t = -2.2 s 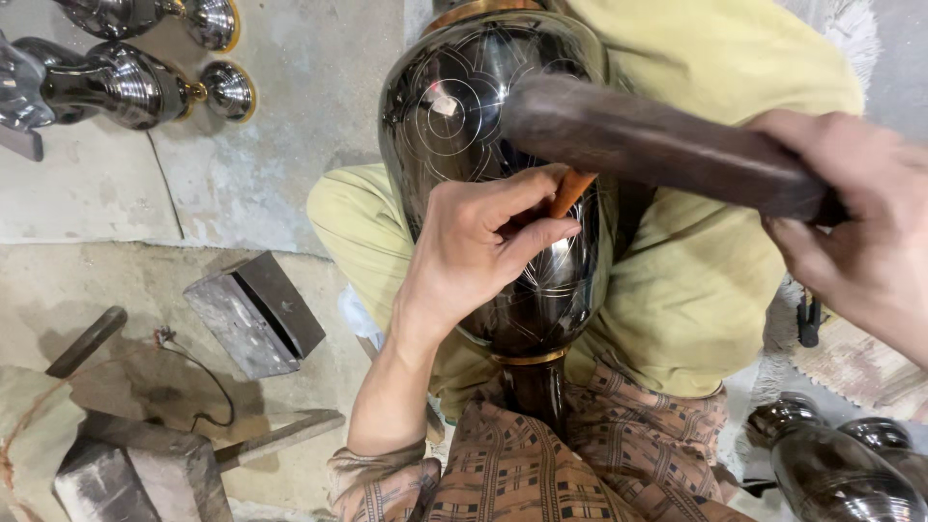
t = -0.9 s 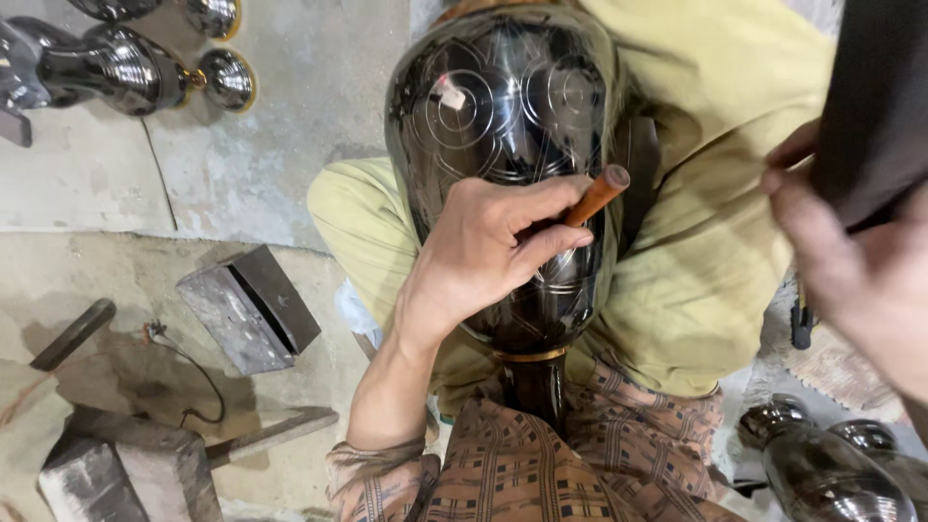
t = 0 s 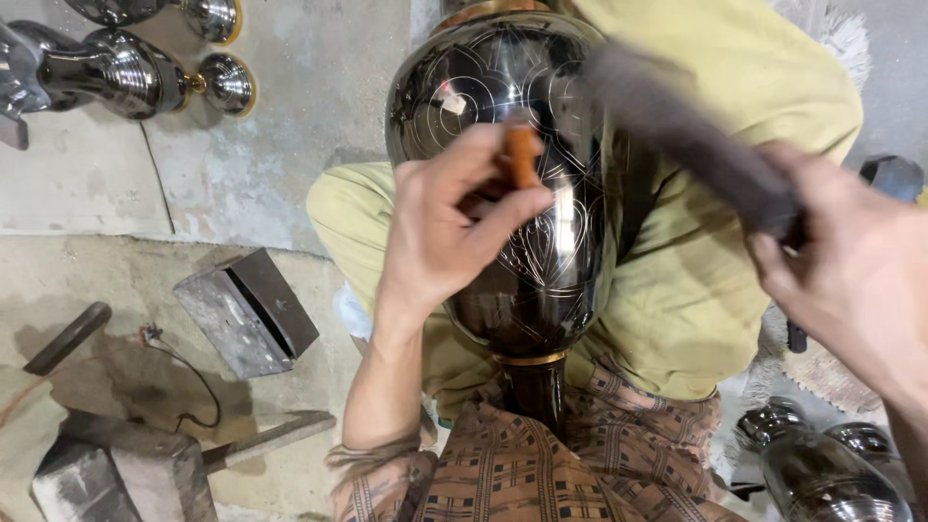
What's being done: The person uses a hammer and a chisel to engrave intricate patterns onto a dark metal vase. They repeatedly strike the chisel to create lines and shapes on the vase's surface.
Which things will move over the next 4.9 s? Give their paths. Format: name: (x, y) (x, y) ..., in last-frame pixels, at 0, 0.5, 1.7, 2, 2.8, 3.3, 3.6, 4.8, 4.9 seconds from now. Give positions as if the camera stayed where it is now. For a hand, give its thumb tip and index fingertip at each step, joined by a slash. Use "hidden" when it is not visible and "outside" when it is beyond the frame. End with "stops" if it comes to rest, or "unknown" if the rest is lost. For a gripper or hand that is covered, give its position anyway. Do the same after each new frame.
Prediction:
dark wooden mallet stick: (696, 145) (725, 124) (735, 66) (648, 114) (669, 115) (724, 75) (765, 76) (654, 134) (656, 127)
orange-handled chisel: (522, 160) (574, 165) (531, 186) (525, 197) (536, 199) (533, 208) (539, 219) (554, 162) (555, 159)
left hand: (545, 190)/(536, 149) (581, 212)/(585, 149) (553, 210)/(536, 173) (552, 214)/(532, 186) (558, 227)/(542, 201) (553, 228)/(536, 198) (557, 235)/(538, 215) (572, 202)/(566, 136) (569, 203)/(563, 135)
right hand: (764, 234)/(764, 159) (756, 209)/(778, 145) (802, 173)/(749, 94) (788, 167)/(731, 91) (768, 173)/(738, 89) (721, 143)/(708, 54) (767, 179)/(714, 119) (742, 199)/(737, 128) (751, 199)/(737, 125)

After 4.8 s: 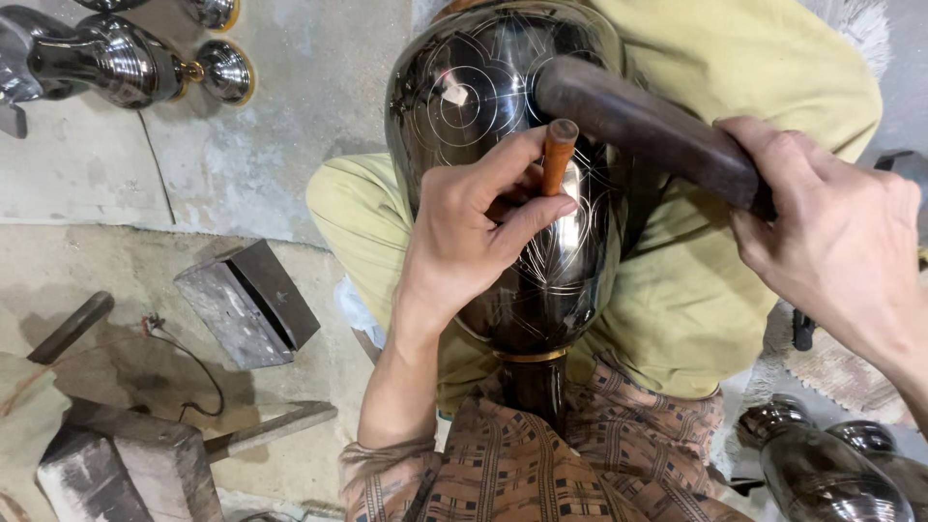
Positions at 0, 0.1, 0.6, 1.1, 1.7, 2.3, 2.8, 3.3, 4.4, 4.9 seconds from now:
dark wooden mallet stick: (655, 133) (658, 127) (809, 71) (789, 63) (656, 89) (714, 57) (826, 71) (800, 79) (634, 22) (552, 21)
orange-handled chisel: (555, 162) (557, 159) (564, 164) (548, 175) (513, 176) (550, 166) (561, 170) (576, 177) (328, 139) (354, 132)
large dark engraved metal vase: (508, 177) (508, 177) (508, 177) (508, 177) (508, 177) (508, 177) (508, 177) (508, 177) (504, 196) (506, 189)
left hand: (573, 202)/(568, 136) (570, 203)/(565, 135) (577, 200)/(561, 156) (563, 206)/(545, 147) (552, 197)/(524, 153) (567, 198)/(553, 146) (574, 202)/(567, 150) (581, 214)/(575, 167) (351, 130)/(322, 117) (380, 126)/(362, 120)
right hand: (744, 199)/(740, 128) (753, 199)/(739, 125) (784, 145)/(780, 64) (715, 135)/(738, 3) (743, 156)/(727, 89) (746, 136)/(731, 47) (769, 136)/(792, 92) (733, 166)/(719, 116) (604, 94)/(620, 70) (571, 143)/(621, 99)

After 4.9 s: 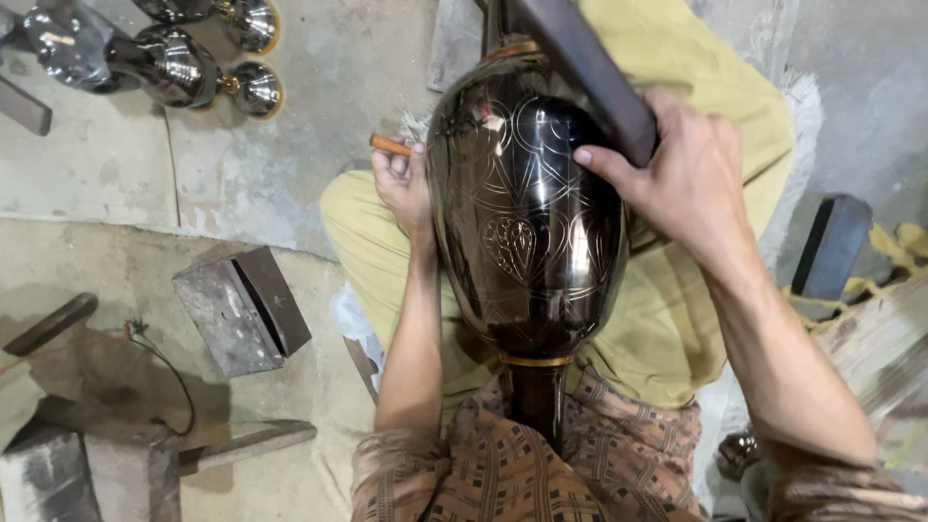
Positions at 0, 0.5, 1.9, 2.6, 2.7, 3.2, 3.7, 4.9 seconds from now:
dark wooden mallet stick: (587, 70) (755, 141) (685, 70) (740, 202) (814, 181) (709, 206) (779, 165) (603, 110)
orange-handled chisel: (394, 146) (438, 180) (539, 171) (614, 195) (617, 199) (614, 182) (605, 185) (488, 200)
left hand: (418, 145)/(403, 137) (476, 183)/(457, 171) (560, 195)/(539, 142) (599, 233)/(628, 189) (599, 236)/(633, 189) (598, 220)/(634, 166) (593, 217)/(613, 174) (526, 200)/(502, 202)
right hand: (592, 162)/(632, 134) (707, 220)/(725, 200) (745, 136)/(729, 83) (771, 253)/(789, 219) (761, 244)/(804, 229) (751, 251)/(753, 206) (774, 231)/(802, 187) (695, 85)/(661, 66)

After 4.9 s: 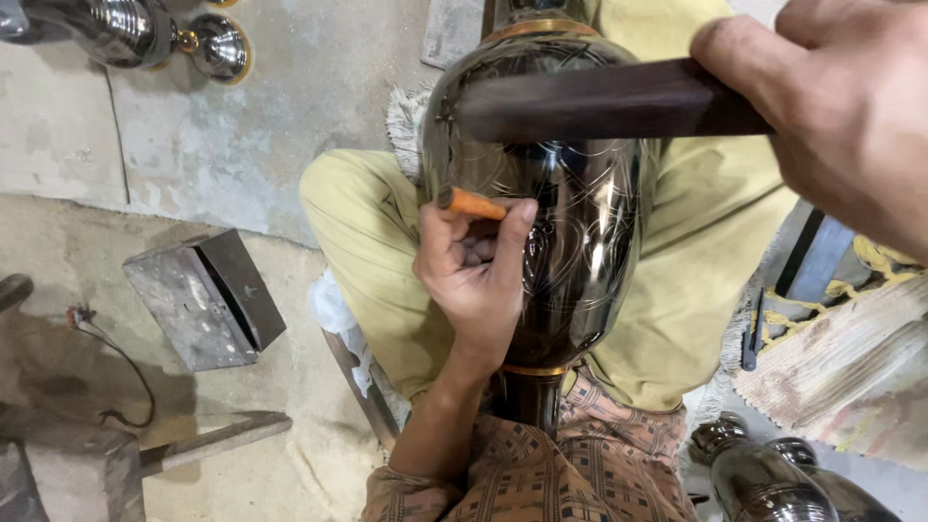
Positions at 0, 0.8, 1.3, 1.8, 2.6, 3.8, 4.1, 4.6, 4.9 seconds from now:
dark wooden mallet stick: (624, 101) (542, 156) (667, 94) (677, 99) (786, 222) (711, 89) (694, 139) (691, 139) (770, 82)
orange-handled chisel: (478, 206) (491, 215) (526, 187) (546, 170) (637, 214) (565, 182) (569, 196) (549, 170) (547, 172)
left hand: (524, 207)/(495, 208) (527, 205)/(502, 201) (548, 195)/(512, 153) (568, 197)/(546, 134) (615, 246)/(659, 191) (581, 221)/(575, 191) (581, 227)/(575, 198) (573, 201)/(542, 131) (572, 200)/(543, 132)
right hand: (743, 77)/(703, 50) (636, 97)/(615, 80) (775, 129)/(741, 49) (786, 158)/(771, 70) (764, 261)/(812, 225) (763, 168)/(775, 82) (782, 186)/(785, 108) (789, 177)/(768, 116) (797, 150)/(771, 79)

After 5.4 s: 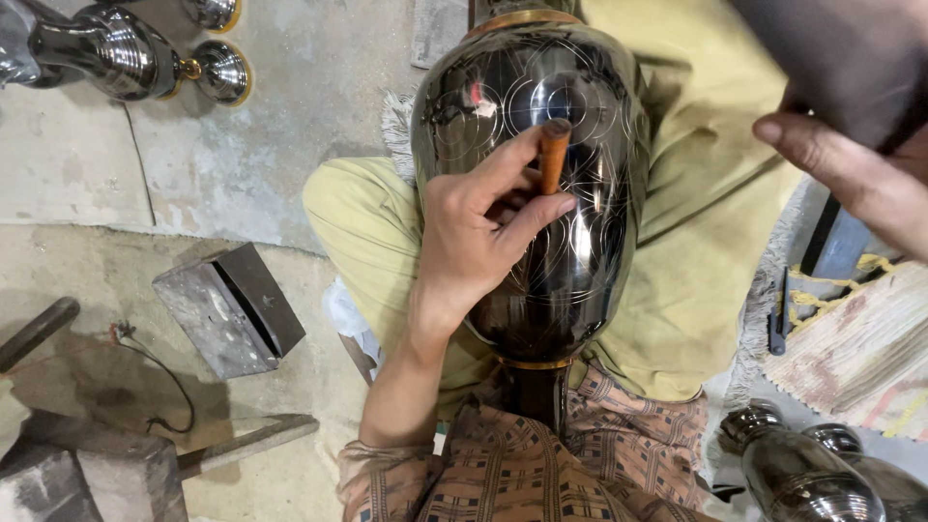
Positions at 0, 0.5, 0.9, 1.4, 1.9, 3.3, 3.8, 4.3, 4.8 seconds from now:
dark wooden mallet stick: (834, 58) (765, 111) (865, 119) (859, 157) (776, 206) (763, 77) (704, 146) (720, 183) (738, 217)
orange-handled chisel: (552, 160) (590, 173) (613, 194) (626, 214) (624, 226) (559, 174) (584, 183) (608, 202) (626, 229)
left hand: (572, 200)/(554, 127) (589, 217)/(596, 149) (600, 236)/(627, 178) (594, 254)/(641, 199) (592, 253)/(631, 219) (571, 213)/(563, 143) (588, 219)/(595, 157) (596, 241)/(619, 187) (599, 265)/(652, 216)
right hand: (753, 120)/(743, 105) (792, 201)/(786, 146) (774, 215)/(836, 166) (758, 243)/(822, 207) (757, 251)/(787, 226) (780, 166)/(758, 121) (784, 213)/(765, 149) (774, 253)/(771, 197) (756, 259)/(777, 227)

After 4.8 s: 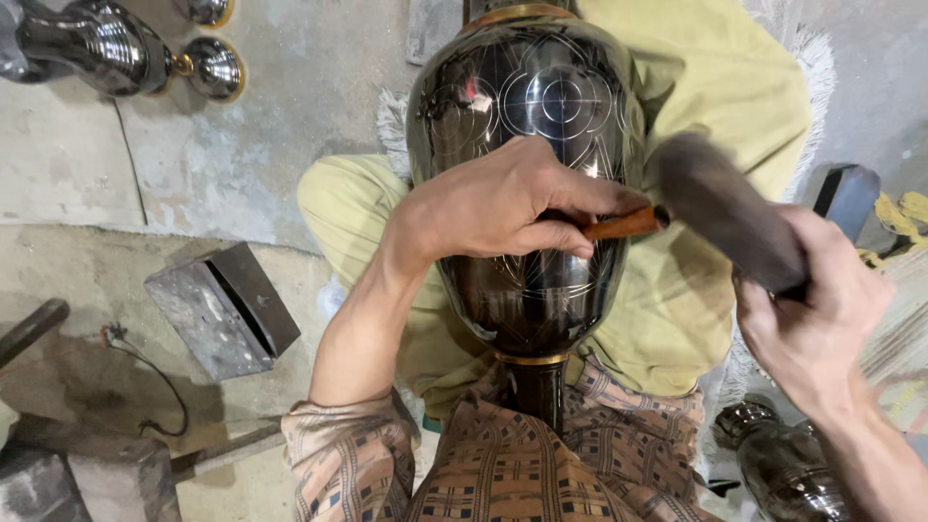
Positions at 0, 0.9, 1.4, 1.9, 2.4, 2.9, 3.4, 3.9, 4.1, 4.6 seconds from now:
dark wooden mallet stick: (732, 213) (718, 204) (741, 151) (623, 131) (589, 124) (567, 153) (666, 110) (716, 83) (727, 96) (699, 148)
orange-handled chisel: (622, 225) (607, 211) (585, 186) (510, 193) (473, 215) (489, 218) (494, 186) (530, 170) (552, 166) (567, 175)
left hand: (595, 262)/(648, 212) (597, 243)/(635, 191) (572, 225)/(592, 173) (532, 209)/(516, 172) (516, 219)/(474, 187) (523, 214)/(490, 207) (530, 202)/(497, 156) (554, 201)/(537, 144) (562, 205)/(554, 140) (572, 215)/(570, 163)
right hand: (749, 255)/(770, 223) (752, 238)/(766, 197) (783, 227)/(798, 141) (787, 157)/(714, 90) (728, 111)/(660, 64) (719, 107)/(624, 73) (812, 148)/(738, 65) (775, 181)/(759, 84) (798, 198)/(789, 117) (790, 219)/(767, 149)

